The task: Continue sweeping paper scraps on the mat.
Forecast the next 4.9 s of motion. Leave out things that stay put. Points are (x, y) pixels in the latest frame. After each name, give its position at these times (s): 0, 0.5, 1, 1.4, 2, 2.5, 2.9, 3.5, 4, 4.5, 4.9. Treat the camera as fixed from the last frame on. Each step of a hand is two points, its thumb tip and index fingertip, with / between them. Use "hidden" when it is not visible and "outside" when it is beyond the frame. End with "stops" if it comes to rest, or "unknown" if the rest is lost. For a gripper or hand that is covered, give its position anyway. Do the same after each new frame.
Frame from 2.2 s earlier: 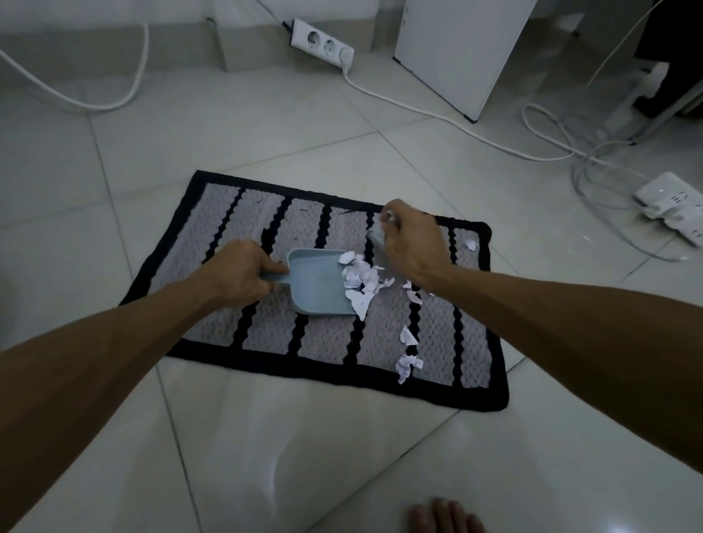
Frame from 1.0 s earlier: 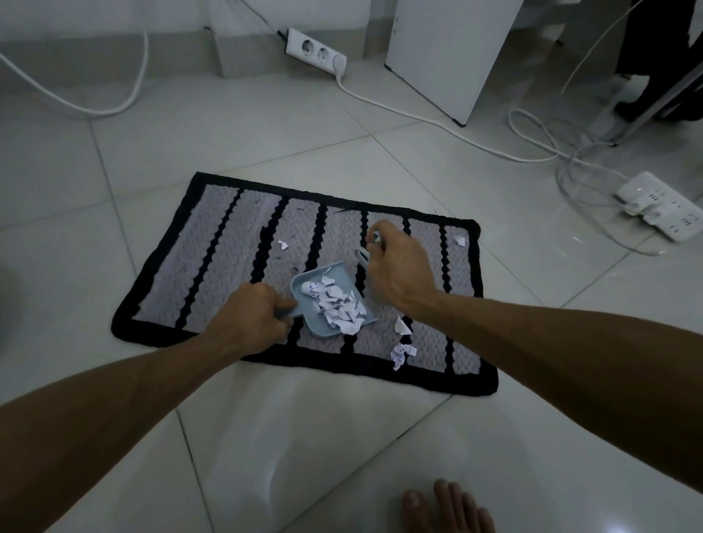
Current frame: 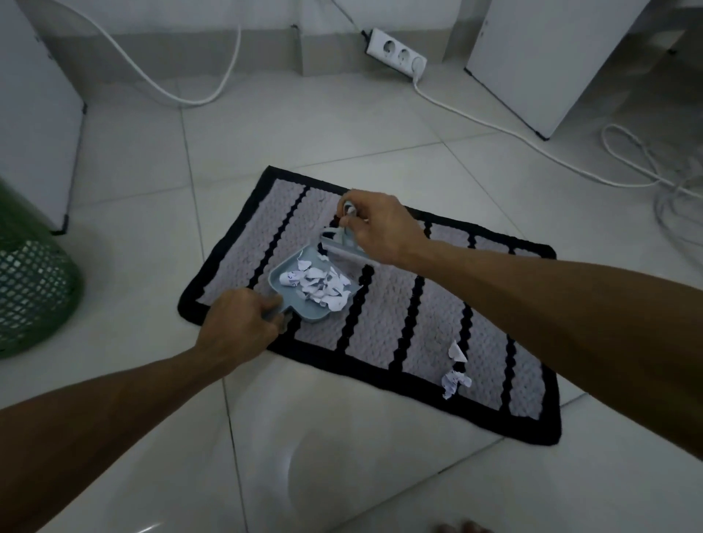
light blue dustpan: (310, 285) (331, 290) (400, 355) (393, 354) (359, 329) (350, 319) (401, 307) (465, 284) stops
small blue hand brush: (345, 244) (449, 279) (448, 349) (436, 351) (403, 402) (406, 327) (519, 263) (525, 258) (521, 249) (502, 261) (496, 264)
white paper scraps: (316, 285) (329, 299) (395, 370) (393, 376) (358, 342) (347, 327) (404, 316) (476, 287) (474, 288) (467, 286) (466, 286)
left hand: (285, 312)/(276, 308) (290, 312)/(297, 293) (343, 353)/(364, 340) (341, 359)/(358, 347) (310, 334)/(331, 322) (300, 331)/(315, 313) (359, 317)/(367, 298) (431, 293)/(432, 277) (428, 290)/(430, 283) (417, 290)/(420, 287) (421, 293)/(422, 283)
right hand: (347, 218)/(344, 222) (459, 234)/(454, 238) (462, 313)/(456, 318) (442, 320)/(437, 326) (405, 367)/(401, 367) (424, 301)/(416, 299) (539, 233)/(535, 234) (551, 227)/(546, 225) (546, 216)/(545, 215) (516, 232)/(514, 232) (511, 234)/(509, 235)

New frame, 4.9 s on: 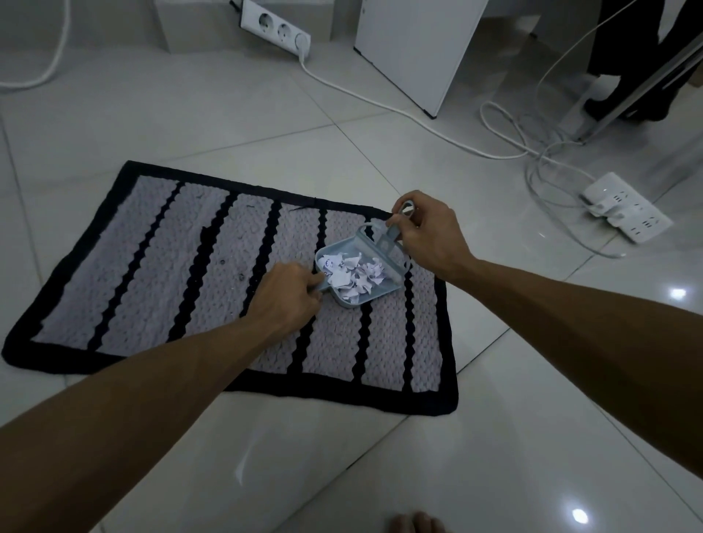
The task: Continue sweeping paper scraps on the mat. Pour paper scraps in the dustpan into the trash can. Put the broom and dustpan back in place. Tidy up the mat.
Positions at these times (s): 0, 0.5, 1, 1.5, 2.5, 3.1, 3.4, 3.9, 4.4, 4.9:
light blue dustpan: (356, 270) (282, 217) outside outside outside outside outside outside outside outside
small blue hand brush: (384, 247) (362, 193) outside outside outside outside outside outside outside outside
white paper scraps: (353, 275) (283, 219) outside outside outside stops
gray mat with black stripes: (257, 284) (257, 284) (257, 284) (257, 284) (257, 284) (257, 284) (257, 284) (257, 284) (257, 284) (305, 307)
left hand: (316, 287)/(318, 276) (237, 247)/(237, 225) outside outside outside outside outside outside outside (160, 260)/(152, 227)
right hand: (395, 216)/(392, 217) (391, 159)/(387, 153) outside outside outside outside outside outside outside (197, 225)/(218, 187)

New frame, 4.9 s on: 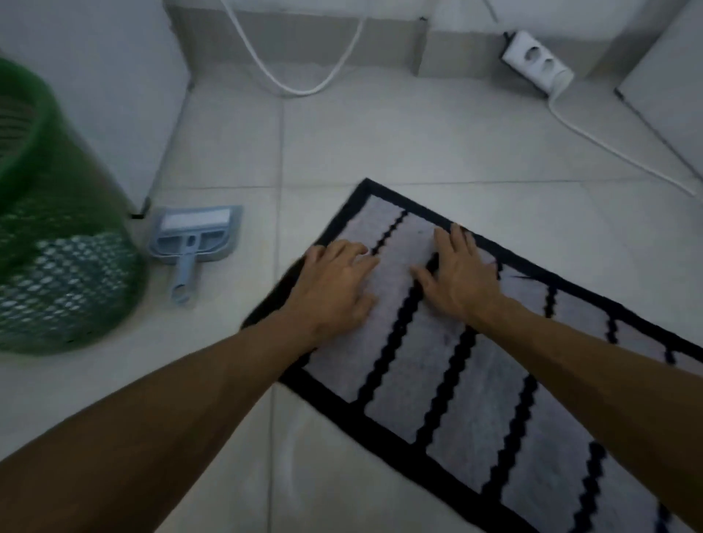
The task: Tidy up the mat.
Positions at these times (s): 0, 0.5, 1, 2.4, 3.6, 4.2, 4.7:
gray mat with black stripes: (472, 379) (460, 367) (454, 339) (443, 293) (429, 298) stops
left hand: (376, 294)/(376, 256) (453, 297)/(431, 231) (461, 281)/(412, 223) (448, 223)/(398, 181) (431, 227)/(384, 181) stops
right hand: (411, 263)/(441, 227) (435, 272)/(476, 238) (468, 261)/(488, 221) (477, 196)/(514, 183) (487, 193)/(535, 183) (501, 199)/(545, 184) (502, 202)/(534, 184)

